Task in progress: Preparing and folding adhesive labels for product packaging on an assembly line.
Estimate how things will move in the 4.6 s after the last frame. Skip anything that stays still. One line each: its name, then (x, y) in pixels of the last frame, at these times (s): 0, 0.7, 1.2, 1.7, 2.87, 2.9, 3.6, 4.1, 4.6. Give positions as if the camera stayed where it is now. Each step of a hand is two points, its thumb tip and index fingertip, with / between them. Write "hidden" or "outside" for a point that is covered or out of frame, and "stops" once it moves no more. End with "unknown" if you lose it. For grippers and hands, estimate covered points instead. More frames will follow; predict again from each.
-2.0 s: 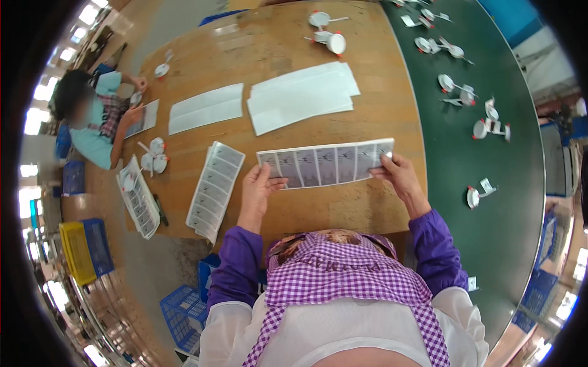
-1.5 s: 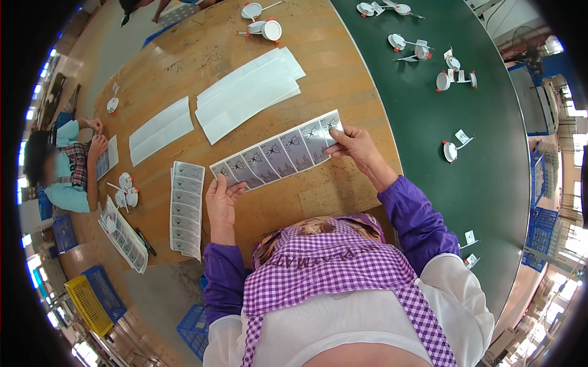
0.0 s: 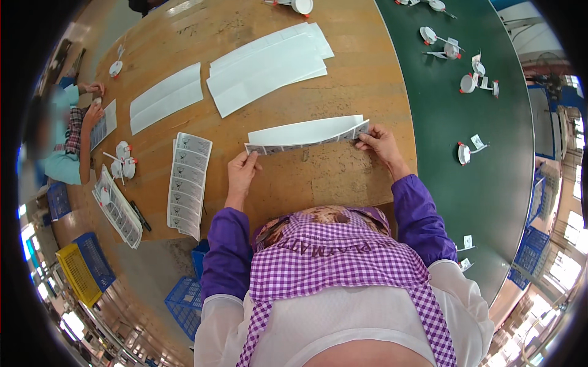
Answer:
silver label sheet with white backing: (308, 136) (308, 131) (303, 133) (308, 130) (308, 131) (308, 131) (309, 131) (314, 129) (319, 132)
left hand: (256, 153)/(260, 154) (257, 144)/(257, 149) (252, 146)/(246, 155) (254, 140)/(249, 153) (258, 141)/(255, 148) (258, 140)/(256, 148) (255, 140)/(256, 148) (248, 128)/(253, 136) (254, 127)/(258, 140)
right hand: (362, 133)/(359, 132) (361, 129)/(362, 135) (355, 126)/(357, 132) (360, 125)/(360, 131) (363, 125)/(364, 130) (363, 125)/(364, 130) (366, 126)/(366, 132) (385, 112)/(385, 118) (386, 122)/(384, 125)

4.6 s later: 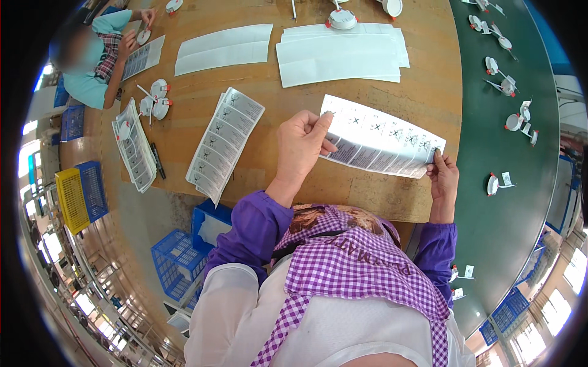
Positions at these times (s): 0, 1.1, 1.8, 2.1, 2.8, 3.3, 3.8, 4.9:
silver label sheet with white backing: (382, 140) (375, 141) (363, 127) stops
left hand: (330, 114)/(327, 128) (318, 115)/(315, 122) (307, 122)/(304, 130) (306, 120)/(304, 128) (307, 122)/(301, 129) (305, 124)/(299, 131) (303, 125)/(303, 128) (286, 111)/(286, 116)
right hand: (438, 151)/(435, 153) (437, 146)/(432, 148) (413, 145)/(412, 149) (412, 143)/(412, 148) (412, 139)/(415, 147) (415, 142)/(417, 146) (413, 147)/(412, 147) (427, 127)/(423, 131)

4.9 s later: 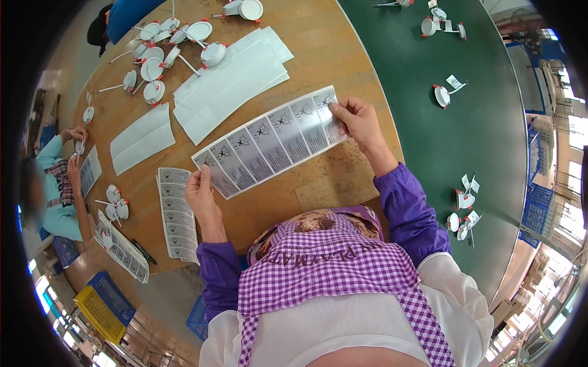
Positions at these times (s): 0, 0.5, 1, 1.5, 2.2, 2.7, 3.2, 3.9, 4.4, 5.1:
silver label sheet with white backing: (268, 143) (266, 145) (267, 143) (274, 145) (277, 142) (272, 141) (283, 147) (284, 146) (269, 136) (270, 137)
left hand: (204, 167)/(206, 170) (202, 171)/(205, 177) (203, 171)/(204, 174) (207, 167)/(209, 171) (211, 164)/(216, 170) (209, 161)/(210, 170) (232, 174)/(234, 181) (229, 167)/(233, 172) (212, 165)/(215, 168) (209, 166)/(213, 169)
right hand: (332, 105)/(331, 110) (333, 102)/(333, 109) (337, 101)/(335, 107) (347, 102)/(345, 107) (350, 104)/(347, 108) (343, 104)/(340, 108) (346, 135)/(342, 136) (343, 133)/(344, 135) (332, 112)/(330, 118) (334, 112)/(331, 117)

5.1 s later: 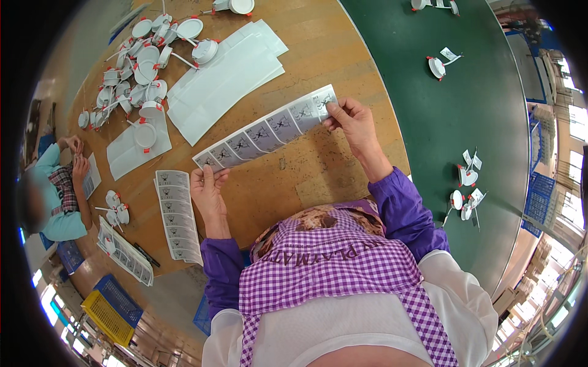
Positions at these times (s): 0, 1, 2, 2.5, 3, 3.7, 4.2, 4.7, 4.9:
silver label sheet with white backing: (266, 133) (277, 132) (277, 129) stops
left hand: (206, 166)/(210, 169) (225, 159)/(228, 164) (230, 156)/(228, 163) (228, 157)/(228, 167) (229, 158)/(228, 168) (233, 154)/(230, 163) (234, 156)/(227, 164) (246, 159)/(269, 145) (248, 158)/(269, 143)
right hand: (330, 104)/(328, 109) (335, 120)/(337, 123) (331, 108)/(338, 113) (328, 110)/(336, 118) (327, 107)/(334, 118) (330, 102)/(337, 111) stops

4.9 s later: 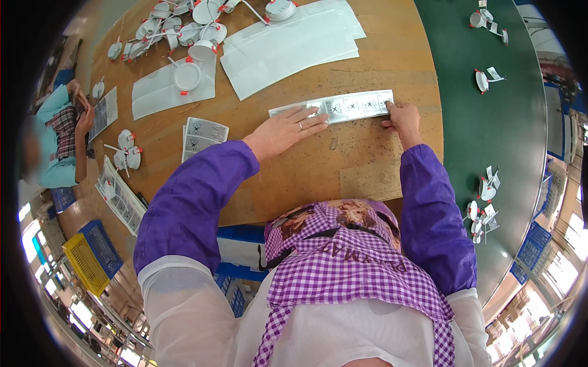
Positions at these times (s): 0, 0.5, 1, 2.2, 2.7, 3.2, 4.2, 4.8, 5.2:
left hand: (298, 130)/(326, 121) (297, 130)/(324, 122) (326, 138)/(339, 120) (329, 144)/(346, 119) (330, 144)/(347, 119) (330, 144)/(348, 120) (328, 145)/(339, 126) (330, 143)/(348, 120) (335, 145)/(350, 121)
right hand: (388, 102)/(389, 112) (387, 103)/(388, 112) (387, 101)/(387, 114) (386, 105)/(391, 112) (387, 104)/(399, 116) (360, 89)/(371, 67) (326, 105)/(323, 79) (338, 101)/(340, 71) (336, 97)/(339, 69)

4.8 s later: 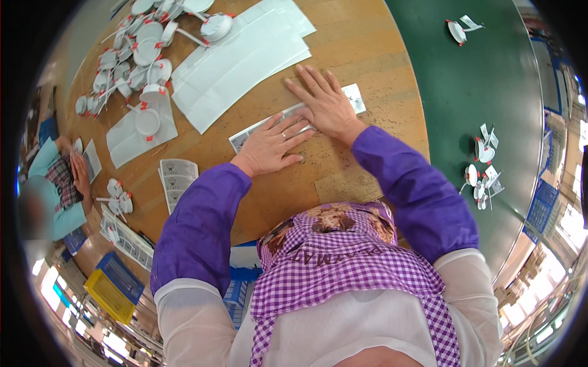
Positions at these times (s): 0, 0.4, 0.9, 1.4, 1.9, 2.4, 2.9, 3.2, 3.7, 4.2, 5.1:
silver label sheet with white backing: (297, 117) (296, 122) (294, 123) (299, 121) (298, 121) (297, 121) (292, 124) (297, 107) (296, 122) (256, 77) (250, 85)
left hand: (301, 156)/(314, 128) (305, 158)/(317, 129) (285, 174)/(281, 139) (284, 171)/(273, 142) (319, 156)/(311, 126) (318, 156)/(307, 125) (276, 173)/(256, 148) (265, 172)/(235, 156) (250, 161)/(242, 152) (211, 121)/(199, 107) (246, 104)/(249, 85)
right hand: (300, 110)/(295, 77) (297, 107)/(293, 75) (294, 108)/(294, 75) (295, 107)/(296, 73) (306, 109)/(297, 79) (292, 113)/(282, 83) unknown

